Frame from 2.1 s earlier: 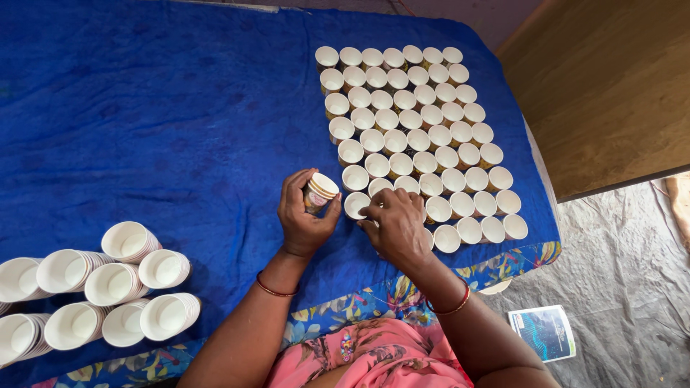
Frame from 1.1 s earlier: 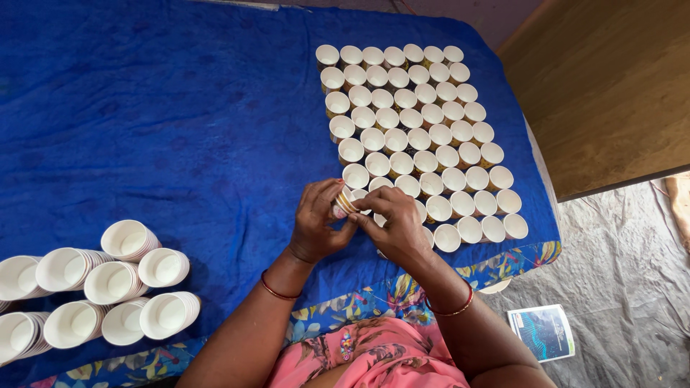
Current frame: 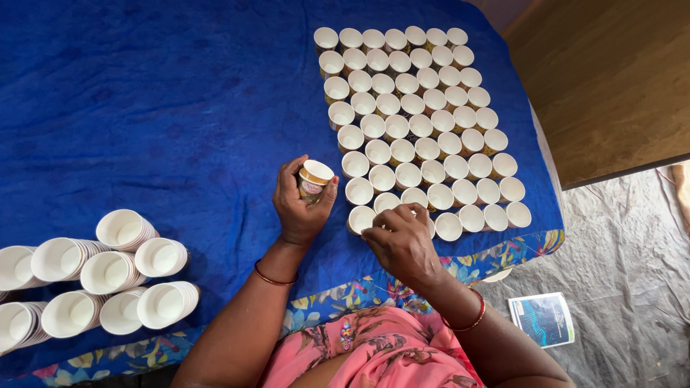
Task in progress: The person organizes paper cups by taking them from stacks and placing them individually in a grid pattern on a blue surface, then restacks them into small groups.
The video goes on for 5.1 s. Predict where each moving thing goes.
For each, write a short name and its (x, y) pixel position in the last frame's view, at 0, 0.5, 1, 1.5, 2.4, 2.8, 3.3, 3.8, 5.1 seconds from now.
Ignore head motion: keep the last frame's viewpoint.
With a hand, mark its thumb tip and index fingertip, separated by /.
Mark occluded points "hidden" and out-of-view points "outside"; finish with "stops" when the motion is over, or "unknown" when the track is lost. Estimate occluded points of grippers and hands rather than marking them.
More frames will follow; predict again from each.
stack of printed paper cups: (314, 180) (320, 181) (346, 202) (313, 184) (332, 203) (339, 243) (346, 275) (341, 265) (342, 273)
white-lined paper cup: hidden hidden (356, 195) (365, 248) (367, 242) stops
left hand: (336, 178)/(306, 158) (341, 183)/(311, 157) (361, 210)/(346, 181) (339, 181)/(305, 153) (354, 212)/(350, 198) (361, 254)/(347, 220) (368, 285)/(357, 259) (364, 273)/(352, 244) (365, 283)/(352, 254)
right hand: (367, 239)/(364, 236) (368, 238)/(366, 232) (357, 215)/(357, 205) (368, 275)/(371, 268) (376, 242)/(377, 222) (403, 252)/(402, 238) (404, 249)/(403, 244) (426, 234)/(426, 223) (408, 254)/(400, 240)

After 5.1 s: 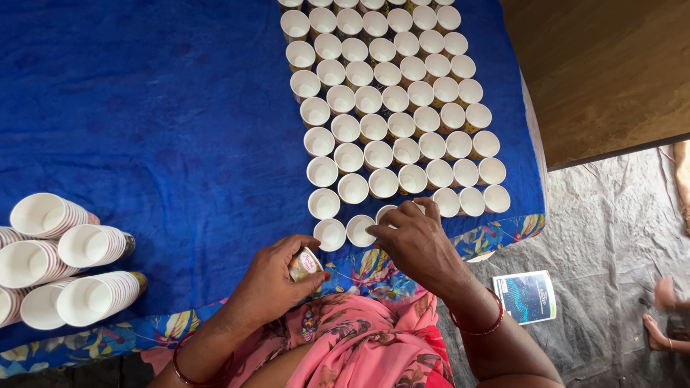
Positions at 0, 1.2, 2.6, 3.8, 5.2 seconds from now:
right hand: (377, 246)/(369, 231) (393, 199)/(365, 188) (386, 170)/(362, 157) (353, 204)/(358, 203) (400, 198)/(391, 194)

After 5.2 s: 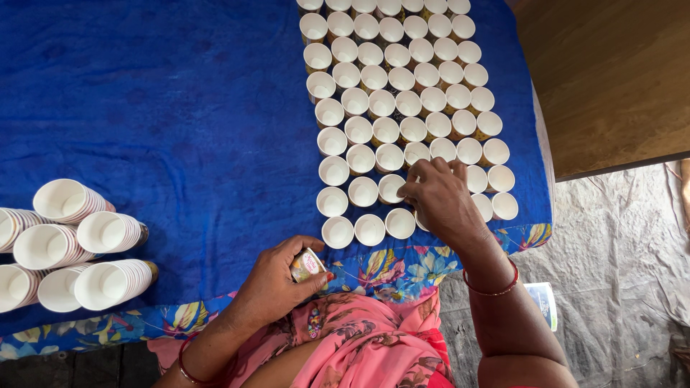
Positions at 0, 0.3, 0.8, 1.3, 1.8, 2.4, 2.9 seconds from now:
stack of printed paper cups: (307, 265) (306, 265) (309, 267) (306, 284) (461, 95) outside outside
left hand: (330, 276)/(321, 248) (330, 276)/(320, 249) (331, 281)/(316, 238) (330, 299)/(314, 255) (280, 262)/(254, 234) (258, 255)/(239, 227) (254, 263)/(238, 240)
right hand: (410, 201)/(402, 197) (414, 198)/(403, 195) (340, 294)/(338, 268) (327, 304)/(324, 291) (455, 125)/(470, 126) outside outside

